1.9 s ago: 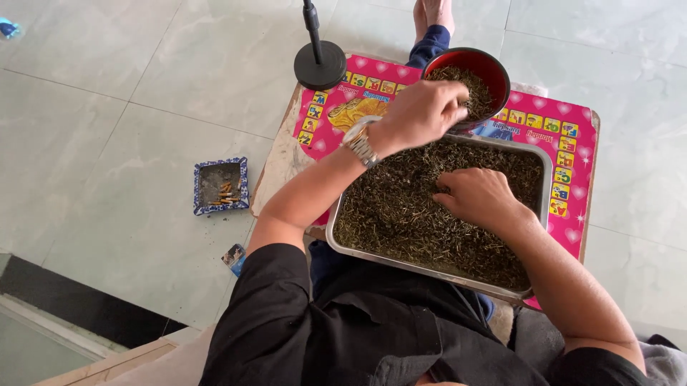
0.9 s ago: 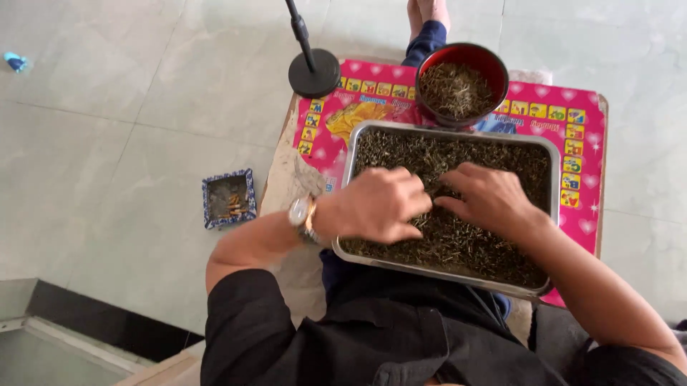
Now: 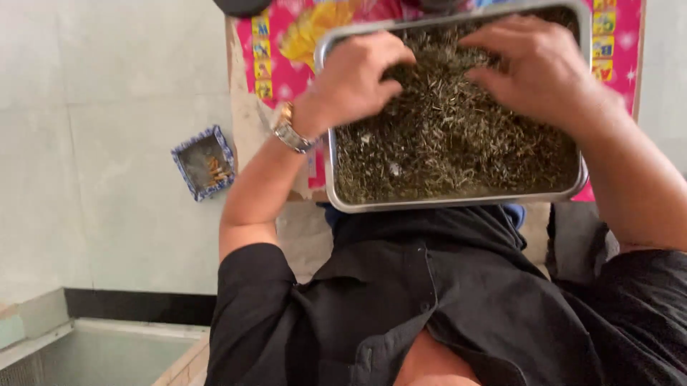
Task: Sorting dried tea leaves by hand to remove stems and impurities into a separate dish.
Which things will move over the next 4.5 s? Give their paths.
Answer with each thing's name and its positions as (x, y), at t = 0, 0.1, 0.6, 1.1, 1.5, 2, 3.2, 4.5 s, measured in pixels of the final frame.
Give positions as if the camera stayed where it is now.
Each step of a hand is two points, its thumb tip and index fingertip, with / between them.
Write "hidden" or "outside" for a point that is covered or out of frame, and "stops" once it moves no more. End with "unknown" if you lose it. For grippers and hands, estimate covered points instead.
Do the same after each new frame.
pinch of dried tea stems: hidden hidden (451, 59) (446, 59) (455, 7) hidden hidden hidden
left hand: (393, 80)/(412, 62) (392, 81)/(402, 71) (397, 73)/(400, 64) (400, 56)/(390, 65) (396, 61)/(393, 66) unknown
right hand: (475, 68)/(463, 37) (485, 74)/(475, 54) (464, 58)/(455, 49) (457, 50)/(464, 59) outside (510, 42)/(501, 29) (469, 219)/(480, 218) (486, 203)/(479, 197)

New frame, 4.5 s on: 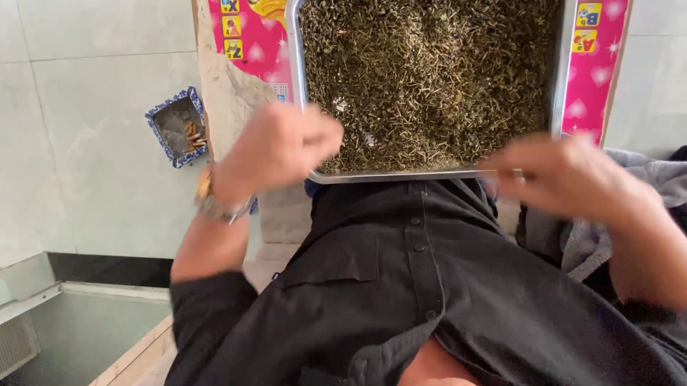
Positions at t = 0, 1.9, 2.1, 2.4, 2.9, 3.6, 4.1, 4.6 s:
left hand: (334, 142)/(324, 152) (365, 15)/(372, 24) (368, 17)/(373, 25) (374, 45)/(374, 49) (372, 32)/(373, 41) (383, 32)/(381, 36) (389, 40)/(387, 45) unknown

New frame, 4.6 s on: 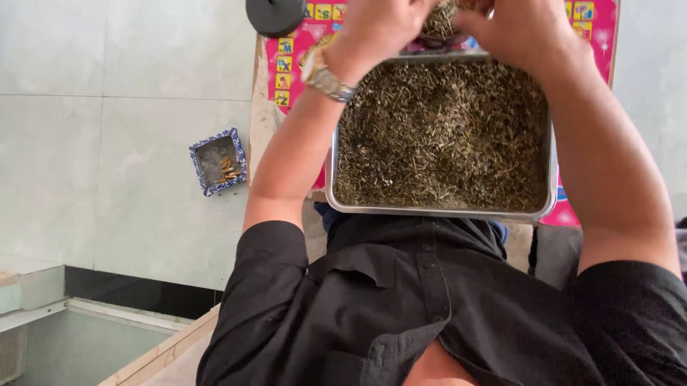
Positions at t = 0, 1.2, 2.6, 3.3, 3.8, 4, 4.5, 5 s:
pinch of dried tea stems: hidden hidden hidden hidden (406, 100) (409, 96) outside hidden
right hand: (460, 20)/(471, 15) (440, 115)/(440, 117) (435, 125)/(436, 113) (445, 118)/(448, 116) (446, 117)/(453, 119) (446, 112)/(454, 119) (453, 99)/(458, 102) (466, 21)/(468, 8)

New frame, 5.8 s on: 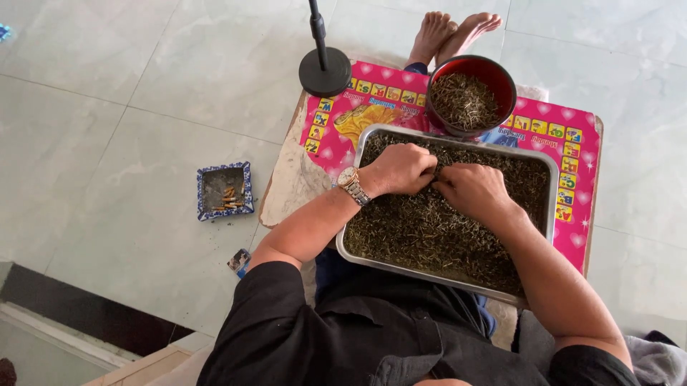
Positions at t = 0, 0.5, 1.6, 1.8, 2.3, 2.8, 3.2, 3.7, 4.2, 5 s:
left hand: (428, 174)/(422, 173) (431, 170)/(422, 169) (405, 169)/(408, 173) (416, 175)/(417, 173) (414, 184)/(411, 186) (443, 135)/(434, 143) (419, 152)/(416, 158) (432, 201)/(439, 193) (392, 235)/(408, 218) (419, 196)/(429, 188)
right hand: (443, 184)/(449, 184) (443, 176)/(450, 181) (478, 182)/(474, 175) (454, 172)/(461, 170) (448, 196)/(452, 196) (474, 145)/(470, 146) (483, 160)/(484, 149) (454, 207)/(447, 193) (458, 253)/(460, 230) (451, 195)/(441, 186)

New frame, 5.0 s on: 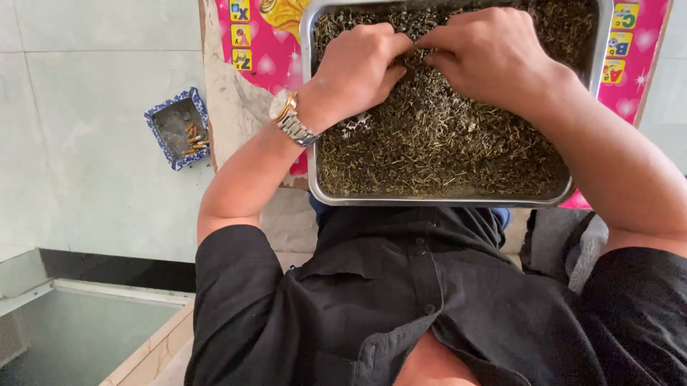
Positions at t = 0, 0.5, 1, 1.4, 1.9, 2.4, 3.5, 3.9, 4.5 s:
left hand: (395, 68)/(407, 52) (390, 82)/(388, 86) (412, 28)/(415, 31) (392, 50)/(388, 58) (384, 75)/(381, 77) outside (320, 80)/(295, 33) (350, 85)/(352, 79) (381, 83)/(385, 64)
right hand: (440, 53)/(425, 42) (462, 60)/(477, 60) (462, 40)/(452, 25) (437, 41)/(452, 47) (448, 29)/(458, 29) (420, 87)/(429, 85) (484, 50)/(483, 51) (468, 60)/(484, 55) (462, 75)/(455, 47)

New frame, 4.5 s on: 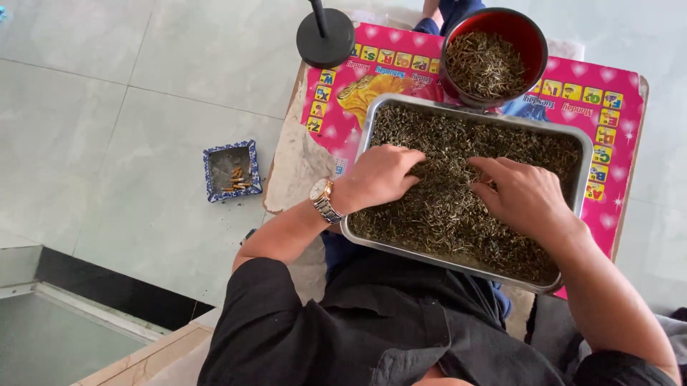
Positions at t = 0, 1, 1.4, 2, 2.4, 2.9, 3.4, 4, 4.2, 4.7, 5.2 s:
pinch of dried tea stems: hidden hidden (463, 177) (470, 168) (495, 67) hidden hidden hidden hidden hidden hidden
pinch of dried tea stems: hidden hidden hidden hidden hidden hidden (445, 142) (441, 134) (446, 133) (499, 68) hidden
left hand: (414, 177)/(419, 164) (416, 185)/(418, 173) (419, 180)/(417, 177) (422, 168)/(423, 167) (453, 125)/(460, 123) (431, 143)/(431, 146) (422, 152)/(437, 145) (431, 137)/(439, 133) (435, 136)/(442, 135) (494, 68)/(500, 75) (426, 167)/(419, 162)
right hand: (478, 185)/(474, 165) (474, 183)/(476, 184) (470, 180)/(472, 183) (473, 167)/(472, 168) (512, 71)/(494, 54) (476, 171)/(474, 169) (467, 172)/(466, 173) (464, 170)/(461, 173) (461, 172)/(464, 174) (457, 173)/(459, 176) (464, 177)/(464, 176)

